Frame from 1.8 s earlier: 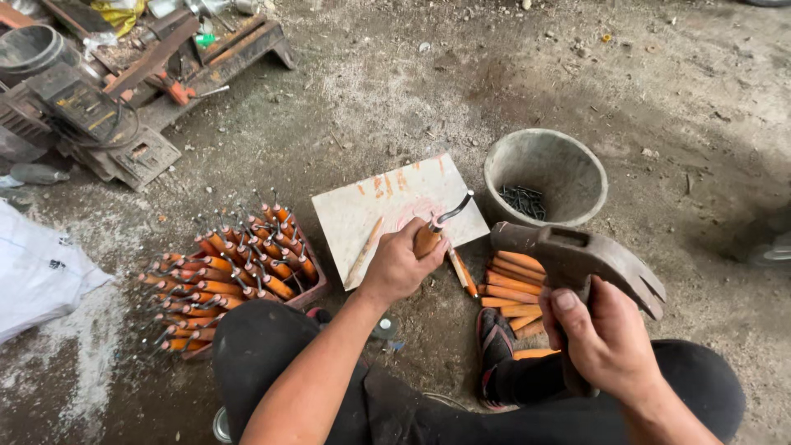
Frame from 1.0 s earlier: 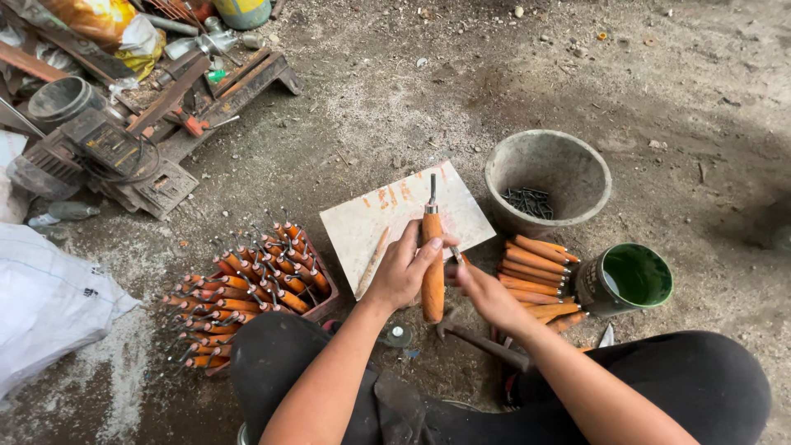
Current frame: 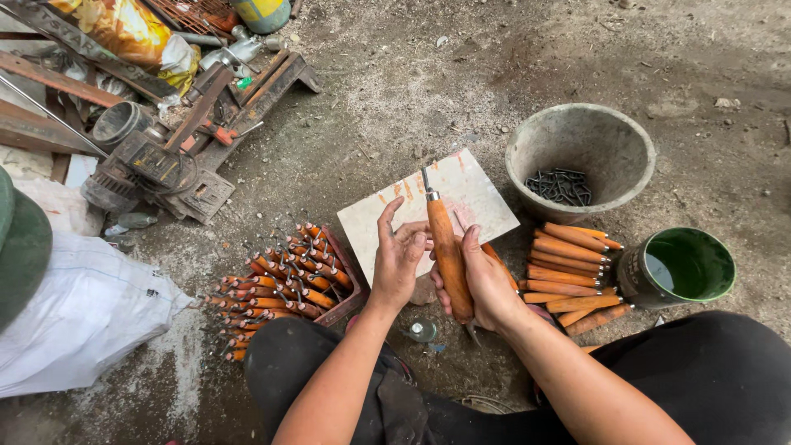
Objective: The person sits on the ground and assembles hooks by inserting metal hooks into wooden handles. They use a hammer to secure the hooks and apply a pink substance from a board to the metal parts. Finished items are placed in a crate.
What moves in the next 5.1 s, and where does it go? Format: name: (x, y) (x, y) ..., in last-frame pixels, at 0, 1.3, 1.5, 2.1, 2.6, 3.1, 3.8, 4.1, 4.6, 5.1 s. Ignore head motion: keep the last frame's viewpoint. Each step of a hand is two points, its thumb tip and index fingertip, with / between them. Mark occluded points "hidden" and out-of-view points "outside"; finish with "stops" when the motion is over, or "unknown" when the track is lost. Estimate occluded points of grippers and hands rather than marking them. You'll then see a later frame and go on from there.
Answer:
metal hook with orange wooden handle: (446, 250) (430, 254) (425, 251) (406, 243) (401, 235) (392, 252) (392, 243) (372, 241) (364, 243) (378, 250)
thin putty knife with pale handle: (463, 229) (463, 229) (463, 229) (463, 229) (463, 229) (463, 229) (467, 233) (454, 251) (438, 275) (387, 251)
left hand: (421, 235)/(402, 199) (445, 236)/(410, 189) (444, 239)/(414, 190) (428, 247)/(409, 209) (421, 240)/(403, 207) (418, 245)/(398, 218) (412, 238)/(391, 208) (392, 236)/(368, 207) (383, 237)/(359, 212) (398, 246)/(375, 216)
right hand: (476, 229)/(434, 258) (462, 240)/(424, 272) (453, 248)/(421, 269) (447, 242)/(442, 233) (443, 244)/(439, 234) (602, 179)/(614, 179) (473, 254)/(488, 249) (479, 265)/(481, 262) (474, 295)/(474, 292) (471, 264)/(463, 252)

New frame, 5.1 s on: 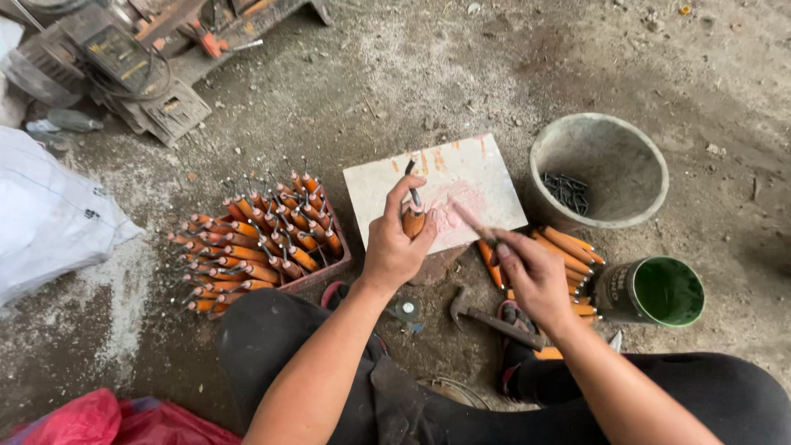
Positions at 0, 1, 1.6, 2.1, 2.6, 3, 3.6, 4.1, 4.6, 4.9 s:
metal hook with orange wooden handle: (414, 219) (430, 224) (414, 213) (409, 209) (412, 213) (408, 217) (409, 215) (418, 217) (419, 220) (424, 222)
thin putty knife with pale handle: (482, 230) hidden (516, 219) (491, 234) (477, 249) (482, 252) (486, 232) (487, 240) (489, 242) (486, 230)
left hand: (436, 219)/(420, 181) (450, 225)/(438, 184) (433, 214)/(416, 178) (428, 207)/(410, 170) (432, 211)/(414, 173) (429, 215)/(410, 176) (429, 217)/(413, 179) (439, 219)/(424, 178) (439, 220)/(425, 181) (444, 224)/(430, 187)
right hand: (503, 251)/(495, 237) (501, 257)/(499, 232) (511, 240)/(509, 229) (497, 256)/(497, 254) (483, 264)/(483, 259) (488, 264)/(490, 265) (490, 240)/(485, 224) (477, 250)/(475, 227) (490, 252)/(486, 233) (492, 246)/(486, 230)

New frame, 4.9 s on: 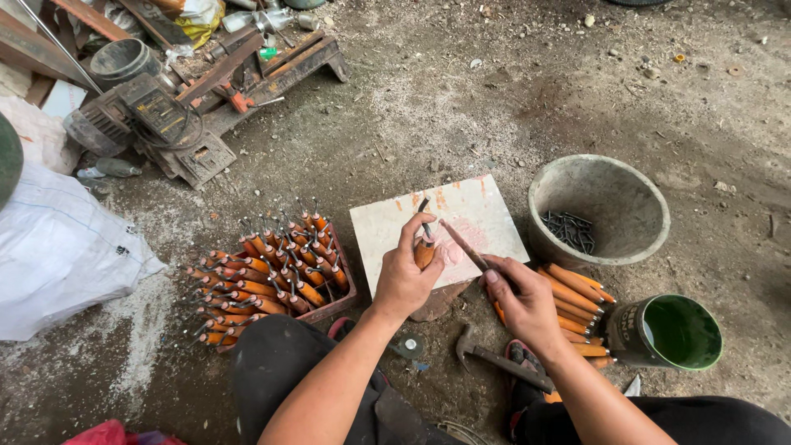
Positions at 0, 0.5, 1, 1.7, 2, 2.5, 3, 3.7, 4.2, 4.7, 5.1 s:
metal hook with orange wooden handle: (424, 251) (418, 248) (412, 244) (415, 247) (417, 255) (426, 258) (423, 267) (452, 273) stops
thin putty knife with pale handle: (472, 255) (501, 239) (487, 255) (496, 259) stops
left hand: (443, 253)/(429, 218) (441, 245)/(424, 213) (434, 242)/(419, 208) (436, 249)/(421, 215) (438, 256)/(424, 224) (449, 260)/(435, 224) (443, 268)/(429, 231) (475, 274)/(456, 240) (474, 274)/(454, 241) (474, 277)/(463, 242) (478, 278)/(466, 242)
right hand: (489, 275)/(483, 260) (512, 253)/(515, 251) (505, 263)/(511, 258) (643, 327)/(648, 335) (638, 322)/(634, 325) (746, 337)/(759, 345) (744, 437)/(753, 443) (456, 320)/(466, 270) (455, 311)/(484, 261) (471, 304)/(478, 260) (472, 300)/(476, 263)

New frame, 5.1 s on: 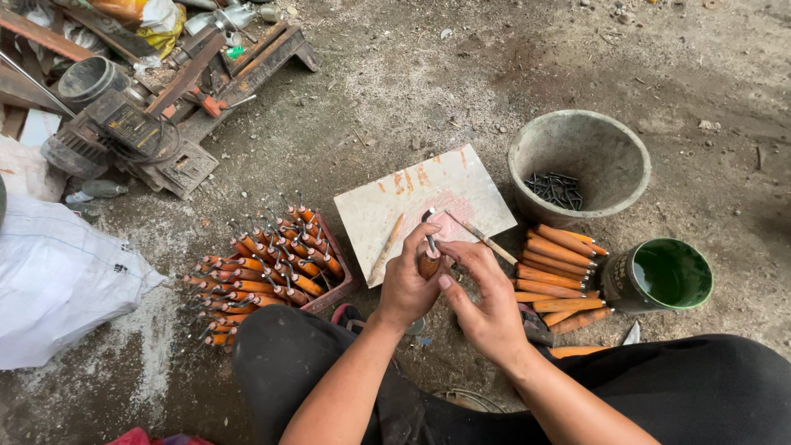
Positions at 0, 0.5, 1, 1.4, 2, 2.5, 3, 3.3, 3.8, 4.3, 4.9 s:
metal hook with orange wooden handle: (429, 261) (428, 260) (429, 263) (427, 263) (431, 263) (441, 270) (442, 270) (437, 267) (431, 268) (428, 264) (427, 261)
left hand: (451, 260)/(434, 226) (454, 266)/(433, 225) (449, 264)/(433, 227) (452, 265)/(432, 226) (450, 278)/(441, 230) (452, 281)/(448, 237) (448, 286)/(452, 239) (452, 281)/(446, 232) (452, 276)/(442, 227) (452, 264)/(438, 227) (450, 265)/(434, 225)
right hand: (443, 282)/(443, 246) (434, 295)/(436, 256) (435, 290)/(440, 247) (428, 291)/(437, 245) (440, 284)/(429, 259) (444, 285)/(447, 255) (447, 285)/(451, 261) (447, 283)/(449, 252) (449, 282)/(445, 253) (448, 286)/(446, 247) (448, 285)/(448, 265)

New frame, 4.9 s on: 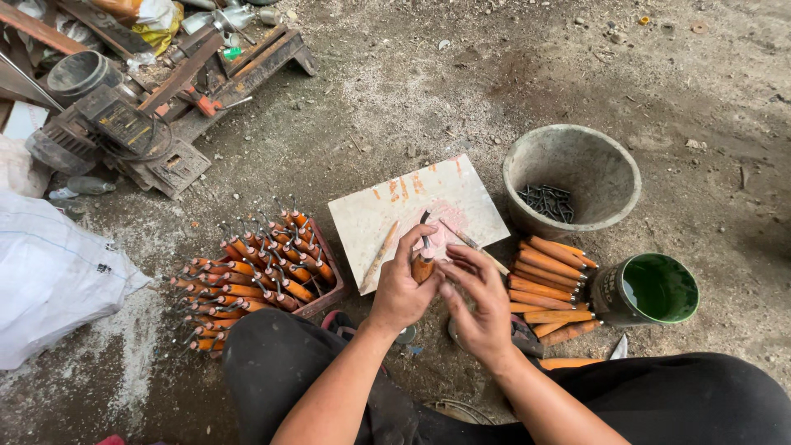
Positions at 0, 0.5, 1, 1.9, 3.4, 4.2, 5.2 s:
metal hook with orange wooden handle: (423, 265) (427, 266) (424, 264) (431, 268) (431, 266) (426, 264) (441, 249)
left hand: (446, 269)/(431, 229) (448, 269)/(433, 231) (447, 265)/(430, 229) (448, 284)/(442, 236) (451, 281)/(443, 233) (450, 269)/(438, 231) (408, 228)/(379, 203)
right hand: (443, 289)/(444, 269) (437, 289)/(442, 254) (428, 291)/(440, 247) (436, 286)/(433, 256) (445, 281)/(439, 254) (438, 290)/(443, 248) (461, 242)/(432, 269)

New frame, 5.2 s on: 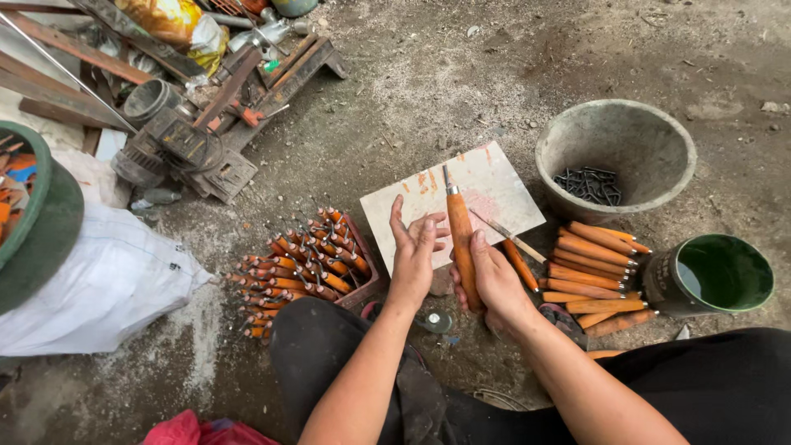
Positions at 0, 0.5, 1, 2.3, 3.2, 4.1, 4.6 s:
metal hook with orange wooden handle: (461, 241) (465, 244) (431, 251) (349, 275) (350, 270) (353, 257) (353, 257)
left hand: (428, 221)/(402, 198) (428, 228)/(429, 220) (440, 241)/(426, 223) (359, 279)/(351, 267) (362, 276)/(348, 271) (459, 408)/(465, 387) outside/(403, 435)
right hand: (480, 233)/(454, 261) (484, 230)/(456, 258) (452, 253)/(433, 266) (396, 279)/(407, 268) (404, 280)/(414, 269) (610, 292)/(628, 301) (565, 273)/(558, 284)

